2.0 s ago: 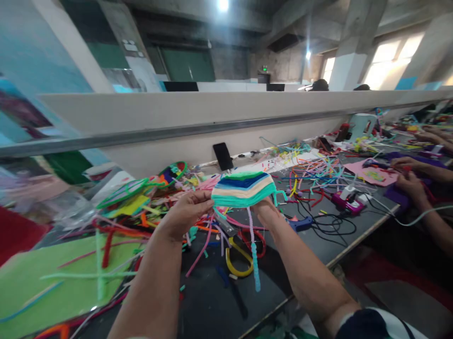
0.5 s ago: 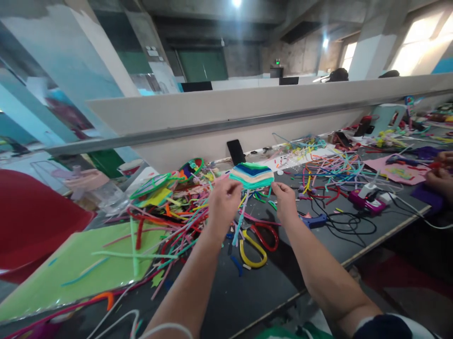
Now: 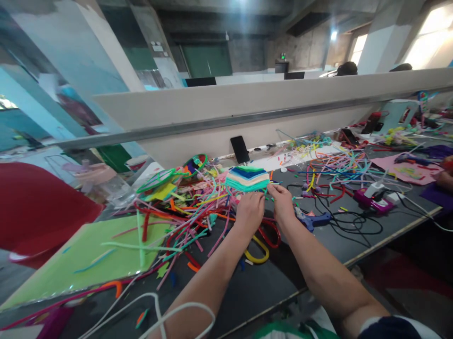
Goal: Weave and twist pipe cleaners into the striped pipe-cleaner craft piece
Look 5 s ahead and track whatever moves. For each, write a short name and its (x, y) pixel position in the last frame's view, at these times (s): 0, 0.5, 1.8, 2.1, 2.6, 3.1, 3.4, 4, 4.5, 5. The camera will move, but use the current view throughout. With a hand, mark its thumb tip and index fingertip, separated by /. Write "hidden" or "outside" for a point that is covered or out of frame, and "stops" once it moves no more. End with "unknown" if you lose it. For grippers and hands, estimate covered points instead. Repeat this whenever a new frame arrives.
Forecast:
striped pipe-cleaner craft piece: (248, 179) (258, 168) (254, 174) (261, 200) (268, 205) (267, 203) (266, 199) (256, 209) (257, 212) (263, 208)
left hand: (267, 199)/(268, 198) (217, 174)/(220, 172) (232, 180)/(228, 181) (254, 193)/(252, 196) (259, 191)/(260, 186) (259, 193)/(261, 190) (260, 194)/(262, 189) (247, 193)/(255, 189) (255, 193)/(257, 195) (260, 197)/(262, 197)
right hand: (269, 185)/(267, 186) (279, 179)/(280, 181) (276, 181)/(275, 179) (268, 192)/(264, 179) (273, 189)/(269, 184) (269, 193)/(265, 187) (268, 192)/(264, 186) (261, 197)/(259, 194) (263, 194)/(262, 191) (268, 191)/(266, 190)

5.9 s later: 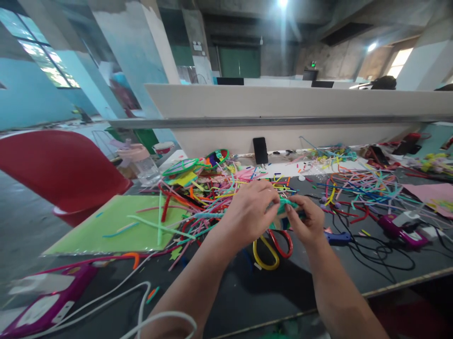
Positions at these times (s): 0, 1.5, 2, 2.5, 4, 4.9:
striped pipe-cleaner craft piece: (282, 213) (255, 193) (255, 199) (250, 197) (258, 195) (266, 208)
left hand: (279, 205)/(278, 206) (239, 174)/(243, 167) (233, 170)/(235, 176) (231, 174)/(233, 181) (244, 189)/(246, 191) (243, 178)/(244, 180)
right hand: (287, 207)/(286, 203) (256, 167)/(254, 165) (250, 179)/(243, 179) (251, 181)/(246, 180) (259, 178)/(253, 179) (255, 178)/(246, 181)

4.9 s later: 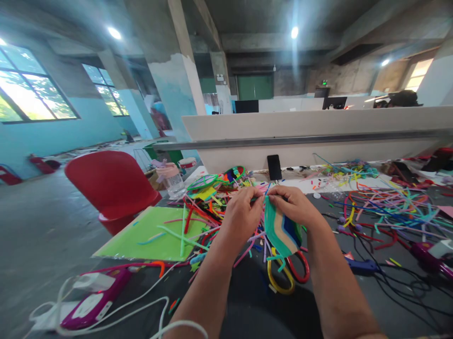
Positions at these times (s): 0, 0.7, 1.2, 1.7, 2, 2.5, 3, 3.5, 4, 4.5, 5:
striped pipe-cleaner craft piece: (282, 227) (285, 223) (286, 220) (292, 212) (291, 214) (284, 215) (285, 214) (292, 222) (290, 234) (284, 235) (289, 222)
left hand: (261, 198)/(262, 200) (259, 192)/(257, 197) (269, 196)/(269, 195) (280, 206)/(281, 203) (280, 202)/(279, 197) (272, 198)/(273, 194) (274, 200)/(275, 195) (262, 205)/(267, 191) (273, 196)/(271, 200) (273, 221)/(271, 218) (251, 211)/(258, 204)
right hand: (272, 198)/(264, 201) (274, 196)/(271, 197) (280, 189)/(278, 194) (292, 180)/(289, 184) (289, 180)/(286, 184) (279, 184)/(278, 187) (282, 186)/(277, 188) (283, 195)/(277, 197) (284, 204)/(278, 204) (276, 204)/(272, 206) (280, 192)/(276, 195)

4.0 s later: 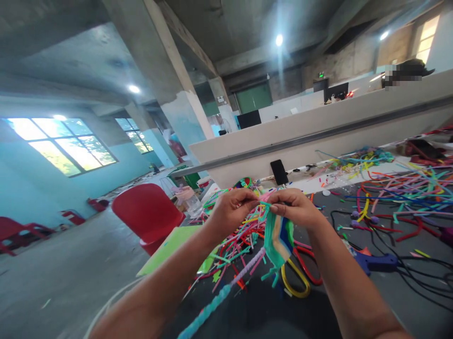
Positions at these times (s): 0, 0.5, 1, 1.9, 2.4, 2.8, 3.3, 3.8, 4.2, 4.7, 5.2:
striped pipe-cleaner craft piece: (279, 235) (276, 237) (285, 224) (286, 228) (286, 229) (290, 220) (292, 221) (286, 225) (278, 226) (280, 227) (282, 227)
left hand: (260, 203)/(259, 207) (265, 225)/(264, 223) (244, 219)/(250, 212) (267, 212)/(270, 206) (268, 207)/(270, 210) (261, 187)/(264, 188) (274, 194)/(279, 190) (270, 198)/(275, 197) (267, 197)/(267, 199) (266, 201)/(261, 209) (267, 200)/(263, 209)
right hand: (269, 209)/(266, 209) (264, 210)/(263, 212) (272, 197)/(271, 200) (272, 198)/(271, 201) (271, 199)/(269, 202) (282, 193)/(278, 196) (282, 192)/(279, 195) (274, 197)/(274, 201) (269, 202)/(270, 204) (272, 207)/(272, 209) (270, 207)/(272, 209)

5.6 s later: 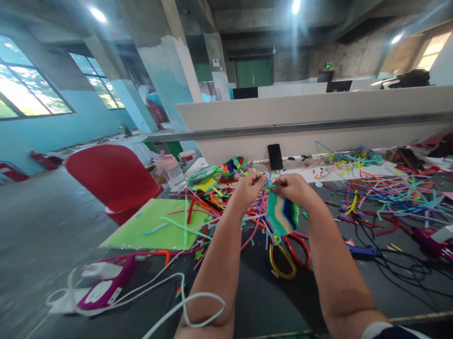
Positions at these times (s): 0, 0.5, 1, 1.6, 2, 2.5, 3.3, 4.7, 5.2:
striped pipe-cleaner craft piece: (282, 212) (287, 211) (286, 213) (285, 215) (278, 197) (270, 178) (266, 179) stops
left hand: (268, 178)/(266, 187) (272, 182)/(277, 180) (271, 184)/(277, 186) (267, 190)/(270, 192) (262, 185)/(262, 187) (246, 175)/(245, 180) (245, 176)/(243, 182) (253, 185)/(255, 183) (256, 186)/(254, 188)
right hand: (272, 190)/(274, 192) (277, 184)/(276, 187) (275, 184)/(279, 190) (272, 190)/(276, 193) (281, 172)/(279, 179) (282, 172)/(280, 179) (295, 162)/(288, 166) (290, 169)/(287, 173) (289, 169)/(286, 174)

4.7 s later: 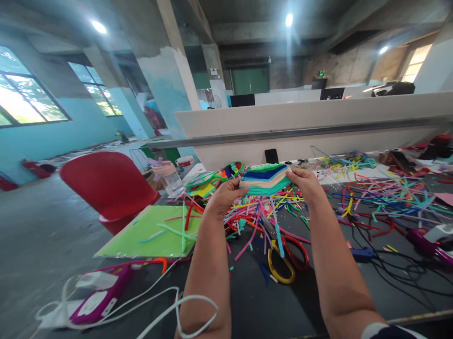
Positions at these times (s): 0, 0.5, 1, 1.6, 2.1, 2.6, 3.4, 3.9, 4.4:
left hand: (251, 189)/(252, 187) (253, 190)/(252, 192) (243, 182)/(245, 191) (238, 177)/(245, 190) (246, 183)/(252, 189) (248, 187)/(249, 184) (240, 187)/(244, 185) (246, 189)/(250, 186) (249, 193)/(251, 185)
right hand: (286, 173)/(283, 177) (285, 173)/(282, 178) (292, 168)/(284, 174) (285, 180)/(288, 187) (289, 176)/(292, 185) (290, 175)/(293, 183) (289, 178)/(292, 185) (293, 178)/(297, 184) (292, 179)/(293, 183)

